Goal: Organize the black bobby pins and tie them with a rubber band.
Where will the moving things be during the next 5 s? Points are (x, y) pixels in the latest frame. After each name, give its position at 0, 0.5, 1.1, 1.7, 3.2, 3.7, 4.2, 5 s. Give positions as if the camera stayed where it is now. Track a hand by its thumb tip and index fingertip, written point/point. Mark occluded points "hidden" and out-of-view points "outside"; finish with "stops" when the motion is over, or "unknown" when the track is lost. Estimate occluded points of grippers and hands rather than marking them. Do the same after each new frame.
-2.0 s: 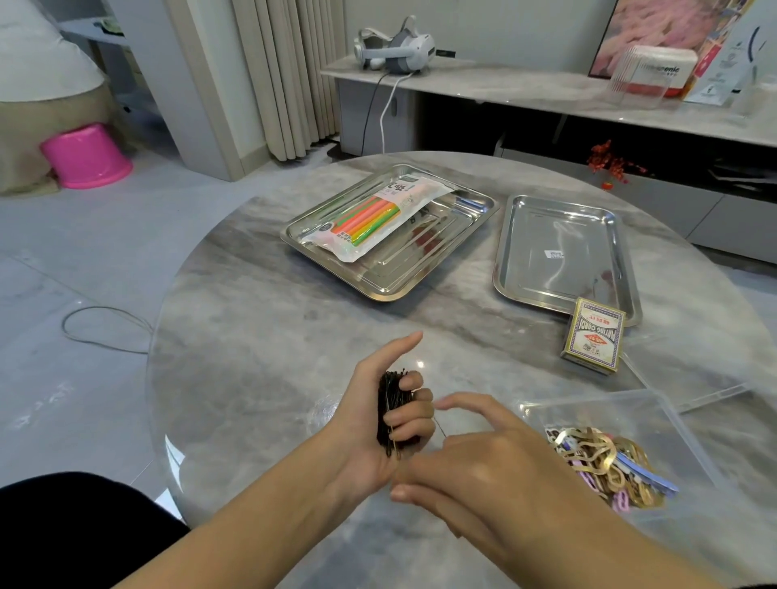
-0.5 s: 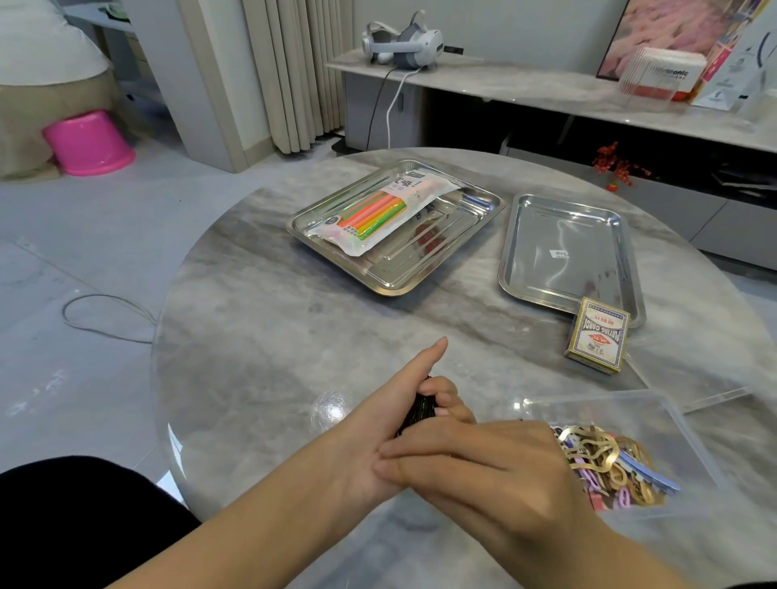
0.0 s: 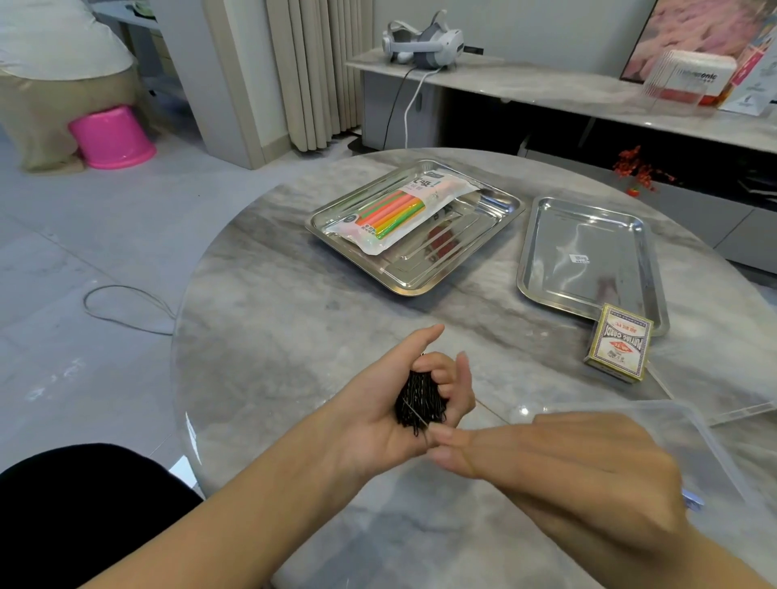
bundle of black bobby pins: hidden hidden (399, 382) (424, 367) (478, 399) (470, 426) (495, 401) (494, 401)
thin tan rubber band: hidden hidden (448, 420) (443, 377) (491, 382) (495, 394) (498, 405) (494, 397)

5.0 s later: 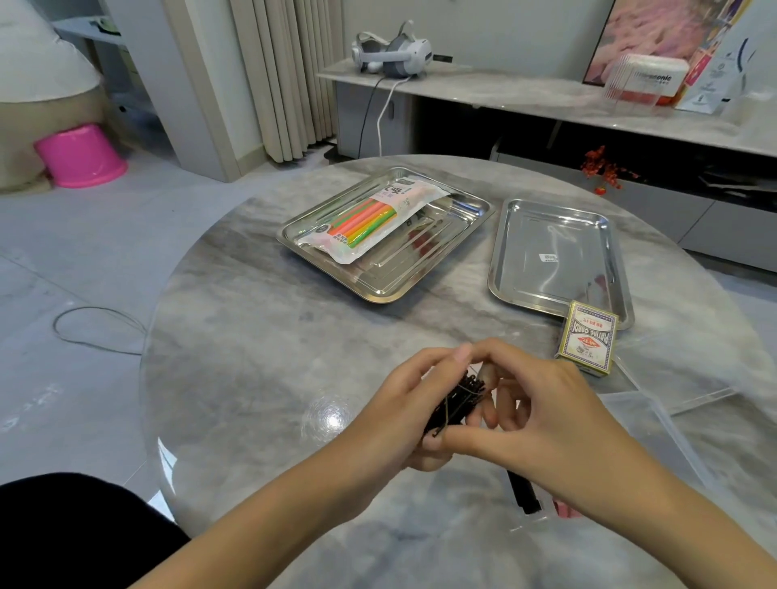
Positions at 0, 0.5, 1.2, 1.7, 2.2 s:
bundle of black bobby pins: (454, 404) (446, 390) (415, 387) (417, 410) (426, 404)
thin tan rubber band: (452, 401) (467, 350) (469, 361) hidden hidden
left hand: (473, 348)/(490, 385) (443, 329)/(494, 364) (403, 312)/(452, 382) (449, 370)/(448, 385) (465, 384)/(487, 379)
right hand: (431, 454)/(440, 380) (424, 429)/(461, 281) (435, 419)/(442, 301) (453, 360)/(437, 342) (520, 304)/(483, 290)

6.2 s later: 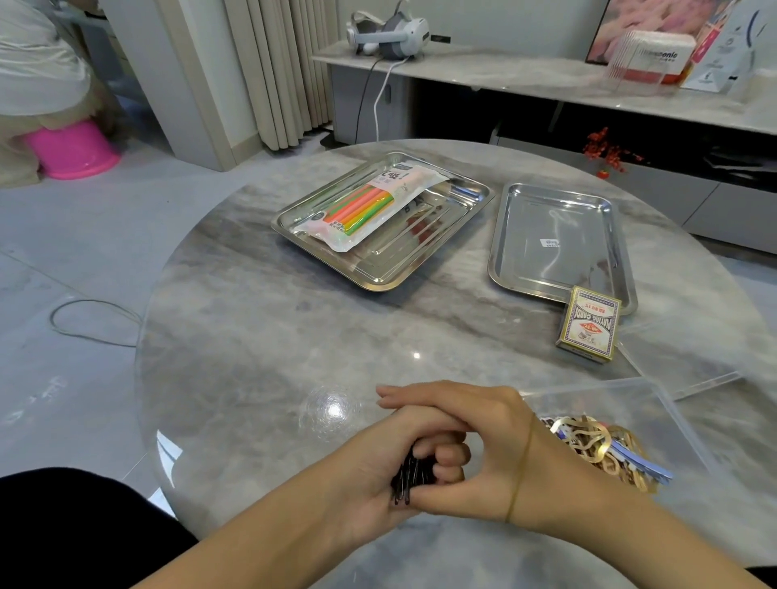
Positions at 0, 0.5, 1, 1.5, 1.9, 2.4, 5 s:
bundle of black bobby pins: hidden hidden hidden (436, 405) (421, 412) (415, 434) (436, 461)
thin tan rubber band: (523, 468) (530, 456) (537, 444) (545, 432) (509, 445) (479, 451) (601, 455)

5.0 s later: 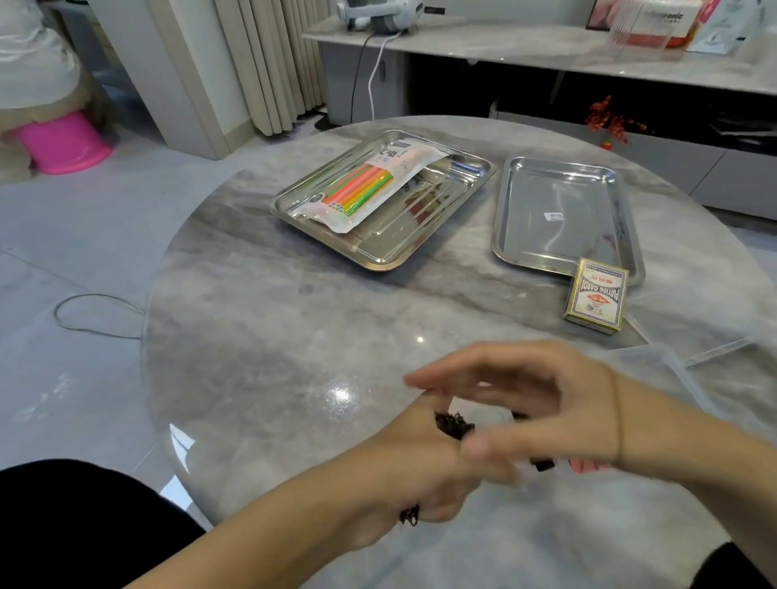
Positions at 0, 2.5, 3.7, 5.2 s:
bundle of black bobby pins: (447, 432) hidden (366, 412) (411, 415)
thin tan rubber band: (617, 415) hidden (366, 410) (411, 406)

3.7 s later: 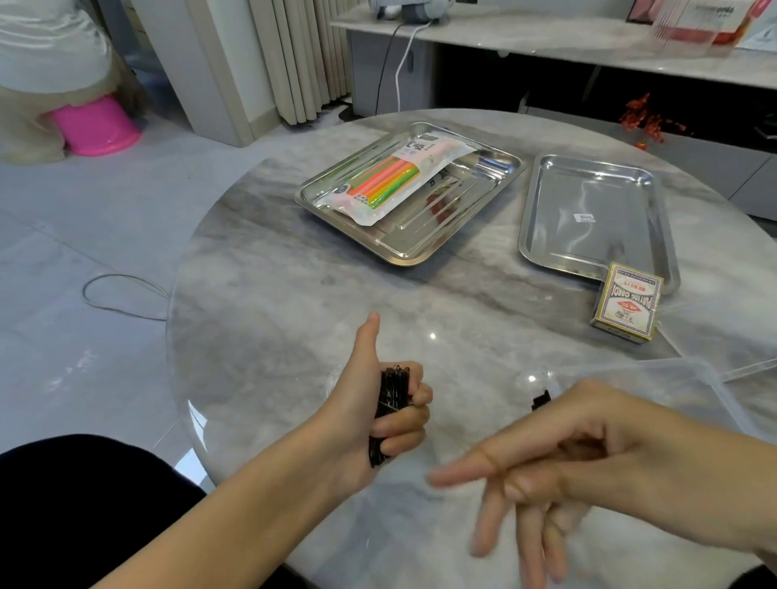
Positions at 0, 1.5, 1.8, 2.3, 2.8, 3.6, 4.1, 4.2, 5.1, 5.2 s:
bundle of black bobby pins: (388, 408) (439, 415) (424, 455) (447, 466) (461, 421) (480, 381) (438, 347) (435, 344) (419, 323) (432, 327)
thin tan rubber band: (388, 406) (438, 405) (443, 429) (454, 452) (466, 411) (480, 376) (450, 353) (446, 353) (432, 334) (425, 334)
left hand: (384, 311)/(407, 394) (374, 326)/(471, 328) (399, 311)/(479, 392) unknown
right hand: (502, 486)/(432, 475) (412, 440)/(411, 397) (420, 444)/(416, 428) (450, 476)/(442, 466) (464, 432)/(448, 420) (458, 392)/(459, 365) (454, 387)/(486, 358) (447, 407)/(472, 407) (498, 425)/(452, 321) (495, 394)/(454, 327)

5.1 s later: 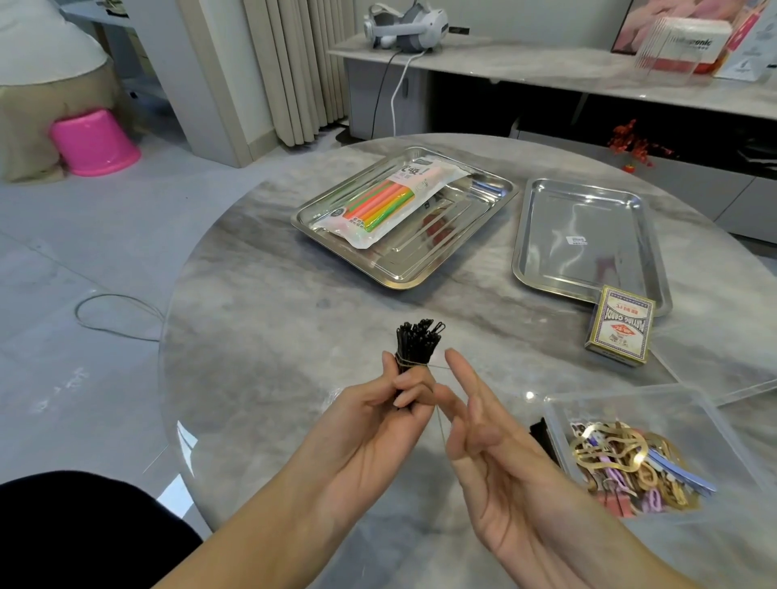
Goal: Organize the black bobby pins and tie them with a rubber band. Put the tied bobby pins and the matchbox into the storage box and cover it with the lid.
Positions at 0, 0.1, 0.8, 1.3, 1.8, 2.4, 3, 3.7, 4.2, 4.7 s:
bundle of black bobby pins: (415, 352) (428, 357) (446, 359) (461, 394) (466, 393) (478, 397) (480, 402) (580, 423) (678, 445) (634, 457)
thin tan rubber band: (427, 368) (421, 368) (450, 369) (464, 389) (467, 395) (477, 389) (477, 391) (572, 409) (675, 437) hidden
left hand: (416, 361)/(411, 348) (413, 337)/(437, 365) (433, 340)/(449, 361) (458, 387)/(458, 391) (479, 373)/(471, 388) (476, 406)/(514, 421) (492, 422)/(516, 400) (583, 438)/(615, 432) (611, 426)/(632, 433) (668, 570)/(643, 397)
right hand: (494, 467)/(448, 352) (491, 434)/(450, 359) (554, 334)/(464, 353) (452, 410)/(455, 388) (458, 416)/(496, 369) (455, 451)/(450, 355) (458, 470)/(448, 355) (550, 498)/(524, 383) (614, 489)/(633, 421) (603, 454)/(609, 421)

